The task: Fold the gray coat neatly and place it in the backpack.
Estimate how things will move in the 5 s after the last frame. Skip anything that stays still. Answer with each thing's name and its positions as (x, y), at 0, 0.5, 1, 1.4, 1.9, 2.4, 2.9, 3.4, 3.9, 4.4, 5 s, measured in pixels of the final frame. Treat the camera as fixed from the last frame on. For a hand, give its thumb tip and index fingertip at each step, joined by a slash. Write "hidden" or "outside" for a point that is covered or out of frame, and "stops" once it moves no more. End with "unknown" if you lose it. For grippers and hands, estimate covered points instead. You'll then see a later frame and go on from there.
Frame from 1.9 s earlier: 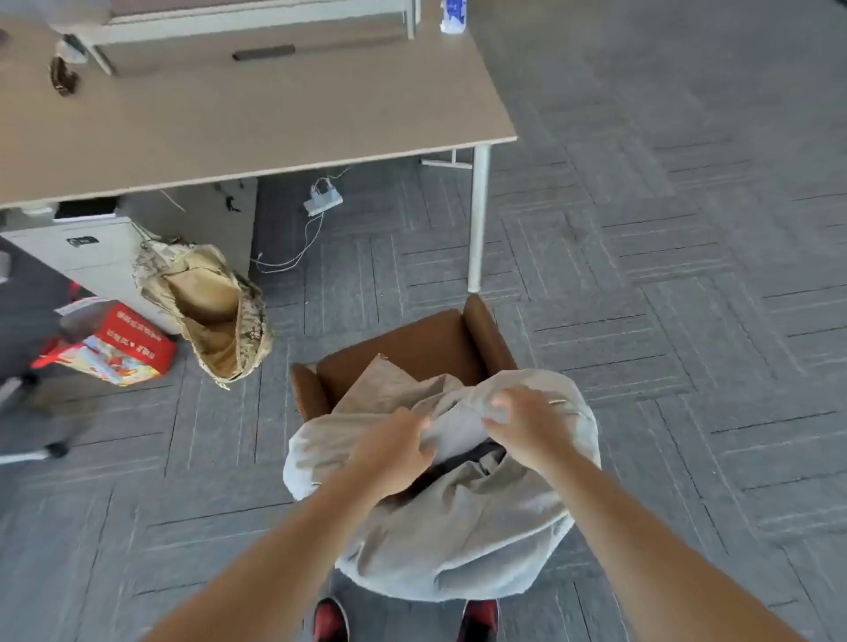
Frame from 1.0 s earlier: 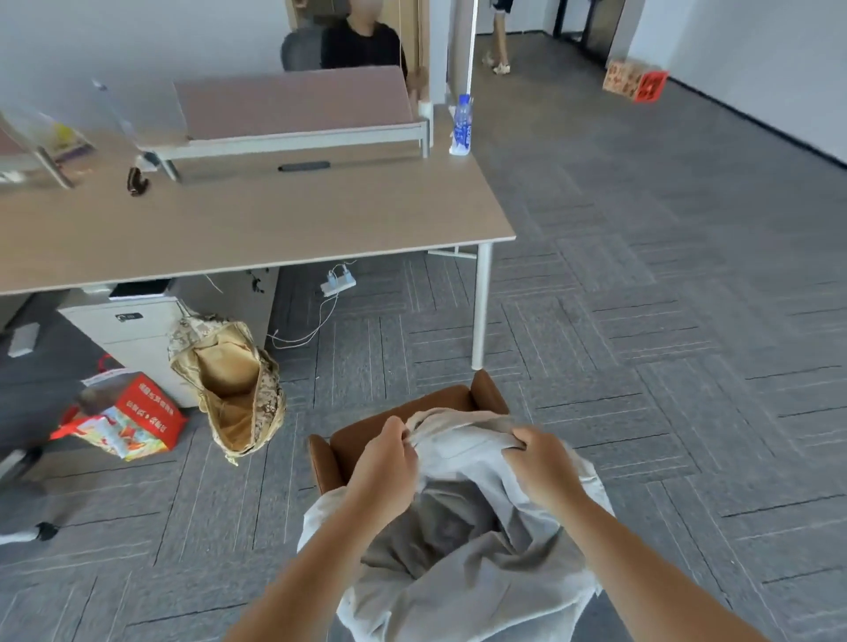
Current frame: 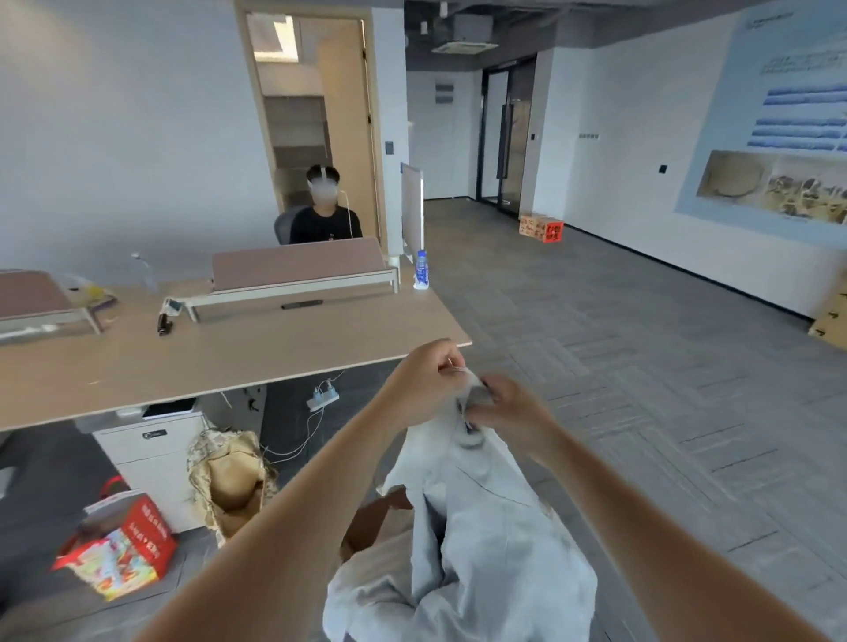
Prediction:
light gray coat: (466, 536) (506, 557) (526, 563) (511, 562) (501, 546) (354, 516) (45, 512) outside (162, 307) (228, 249) (249, 212)
left hand: (462, 374)/(459, 374) (474, 481)/(475, 464) (521, 414)/(524, 409) (515, 423)/(505, 420) (424, 453)/(416, 456) (192, 404)/(175, 428) outside outside (78, 218)/(92, 247) (181, 153)/(186, 157) (212, 136)/(214, 138)
right hand: (472, 415)/(476, 410) (526, 410)/(518, 407) (560, 458)/(560, 409) (539, 431)/(554, 438) (568, 383)/(574, 392) (375, 307)/(387, 316) (137, 282)/(136, 288) (145, 256)/(147, 263) (228, 217)/(230, 223) (274, 147)/(274, 154) (294, 139)/(298, 145)

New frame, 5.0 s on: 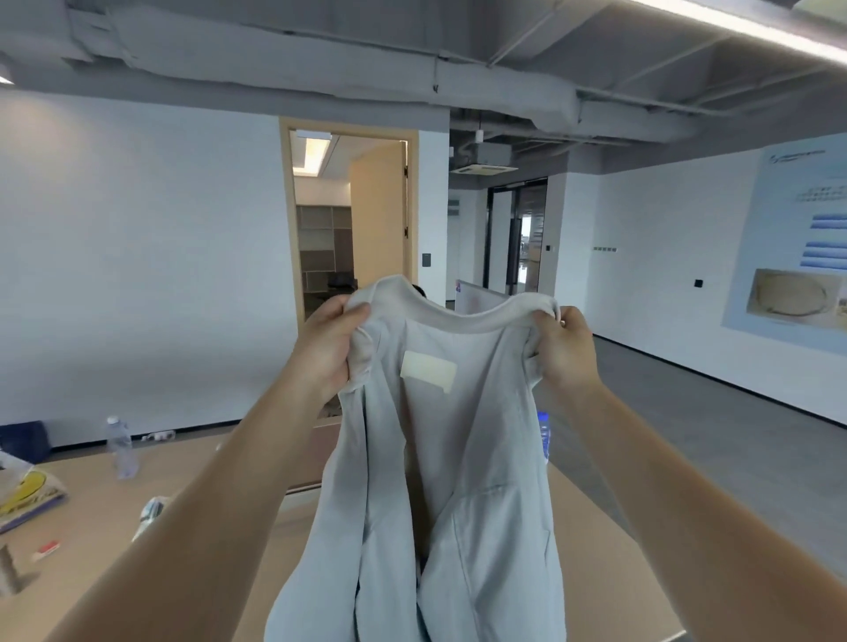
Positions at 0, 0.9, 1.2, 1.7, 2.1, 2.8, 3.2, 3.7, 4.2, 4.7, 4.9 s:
light gray coat: (443, 477) (411, 447) (405, 498) (403, 530) (413, 497) (410, 485) (399, 484) (391, 472) (410, 494) (413, 511) (413, 508)
left hand: (371, 307)/(373, 310) (370, 366)/(370, 374) (364, 417)/(367, 426) (363, 422)/(362, 417) (370, 415)/(379, 395) (343, 439)/(327, 440) (348, 468)/(343, 460) (347, 414)/(325, 399) (326, 422)/(324, 399) (326, 435)/(322, 437) (331, 437)/(332, 443)
right hand: (543, 313)/(542, 322) (451, 359)/(446, 361) (454, 412)/(445, 417) (416, 467)/(410, 475) (394, 425)/(380, 402) (357, 401)/(363, 402) (359, 364)/(362, 368) (420, 348)/(416, 349) (455, 374)/(460, 386) (457, 379)/(459, 388) (458, 384)/(461, 387)

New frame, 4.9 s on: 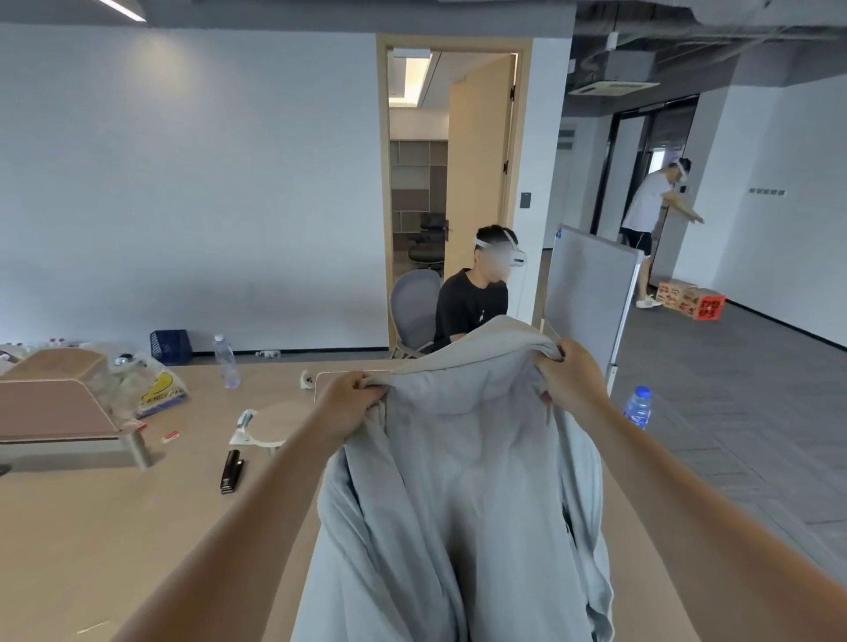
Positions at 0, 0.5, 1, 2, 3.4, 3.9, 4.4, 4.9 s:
light gray coat: (463, 490) (463, 509) (493, 477) (506, 475) (498, 570) (506, 571) (494, 548) (471, 548)
left hand: (380, 393)/(380, 400) (363, 391)/(349, 399) (372, 295)/(382, 287) (439, 380)/(446, 383) (564, 563)/(573, 565) (563, 558)/(565, 566) (517, 512)/(527, 523) (479, 519)/(487, 526)
right hand: (539, 351)/(542, 356) (563, 342)/(583, 357) (658, 270)/(672, 284) (546, 385)/(545, 398) (608, 602)/(597, 591) (626, 605)/(617, 608) (535, 522)/(531, 533) (538, 542)/(526, 542)

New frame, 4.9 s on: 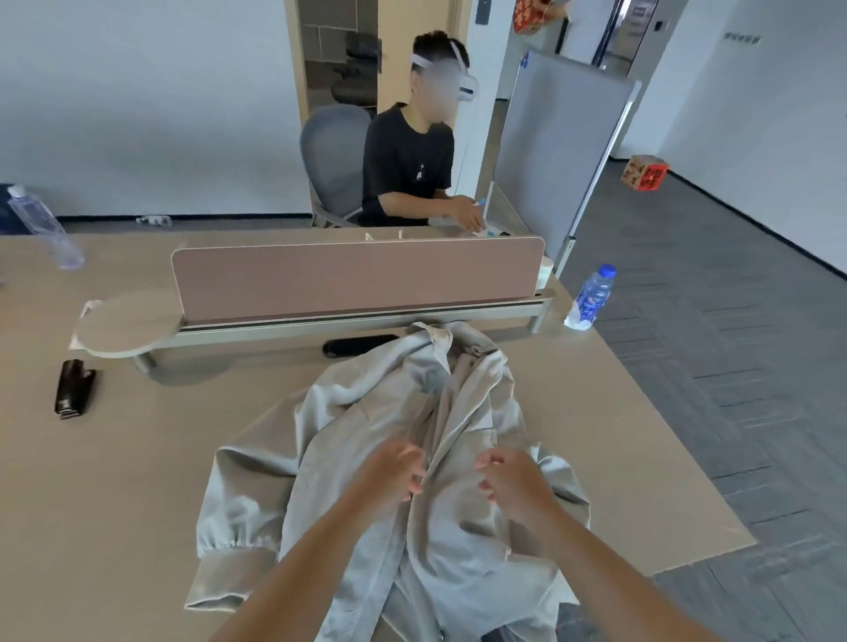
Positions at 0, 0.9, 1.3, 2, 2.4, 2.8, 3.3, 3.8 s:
light gray coat: (404, 490) (448, 425) (438, 430) (421, 423) (424, 400) (420, 398) (418, 401) (421, 413)
left hand: (415, 456)/(426, 464) (460, 353)/(454, 338) (451, 356)/(433, 343) (422, 342)/(413, 343) (376, 318)/(378, 319) (383, 315)/(382, 305) (358, 326)/(365, 328) (395, 334)/(398, 334)
right hand: (490, 471)/(475, 472) (504, 349)/(500, 343) (493, 353)/(491, 354) (489, 345)/(487, 348) (506, 349)/(502, 340) (501, 333)/(504, 334) (473, 346)/(462, 327) (466, 356)/(461, 340)

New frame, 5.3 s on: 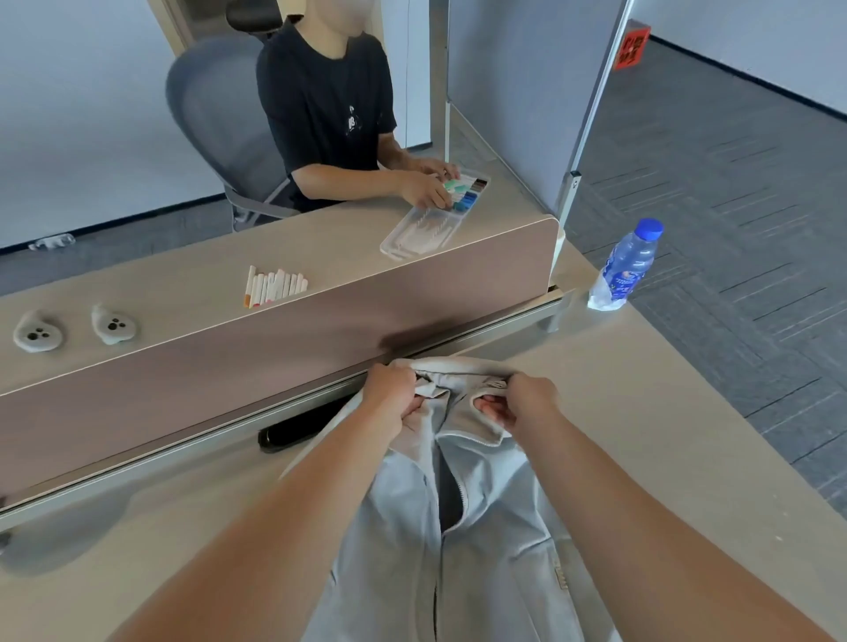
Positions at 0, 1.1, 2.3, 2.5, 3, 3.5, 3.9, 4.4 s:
light gray coat: (450, 523) (447, 528) (453, 506) (447, 509) (454, 588) (454, 588) (454, 588) (464, 603)
left hand: (407, 377)/(407, 375) (425, 409)/(433, 407) (428, 401)/(435, 406) (433, 400)/(449, 392) (462, 466)/(472, 451) outside outside outside
right hand: (509, 395)/(495, 391) (491, 420)/(482, 424) (493, 402)/(486, 413) (483, 418)/(463, 402) (520, 484)/(505, 462) outside outside outside

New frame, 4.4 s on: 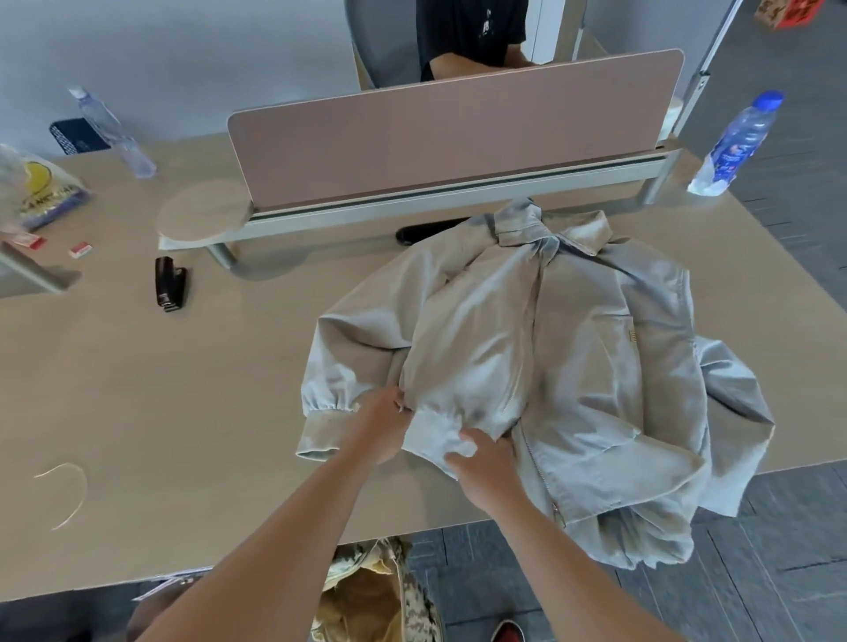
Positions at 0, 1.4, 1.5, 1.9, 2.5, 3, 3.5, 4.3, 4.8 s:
light gray coat: (529, 377) (509, 378) (512, 375) (513, 379) (506, 380) (509, 387) (487, 388) (520, 384) (534, 400)
left hand: (408, 407)/(405, 408) (393, 434)/(403, 423) (420, 448)/(430, 430) (407, 462)/(412, 447) (537, 476)/(546, 467) (546, 432)/(551, 438) (456, 485)/(483, 455) (664, 496)/(657, 466) (667, 524)/(661, 512)
right hand: (449, 453)/(456, 429) (535, 457)/(527, 453) (529, 489)/(542, 459) (513, 494)/(514, 474) (593, 519)/(593, 490) (616, 449)/(609, 418) (525, 536)/(518, 523) (672, 518)/(670, 480) (710, 552)/(719, 563)

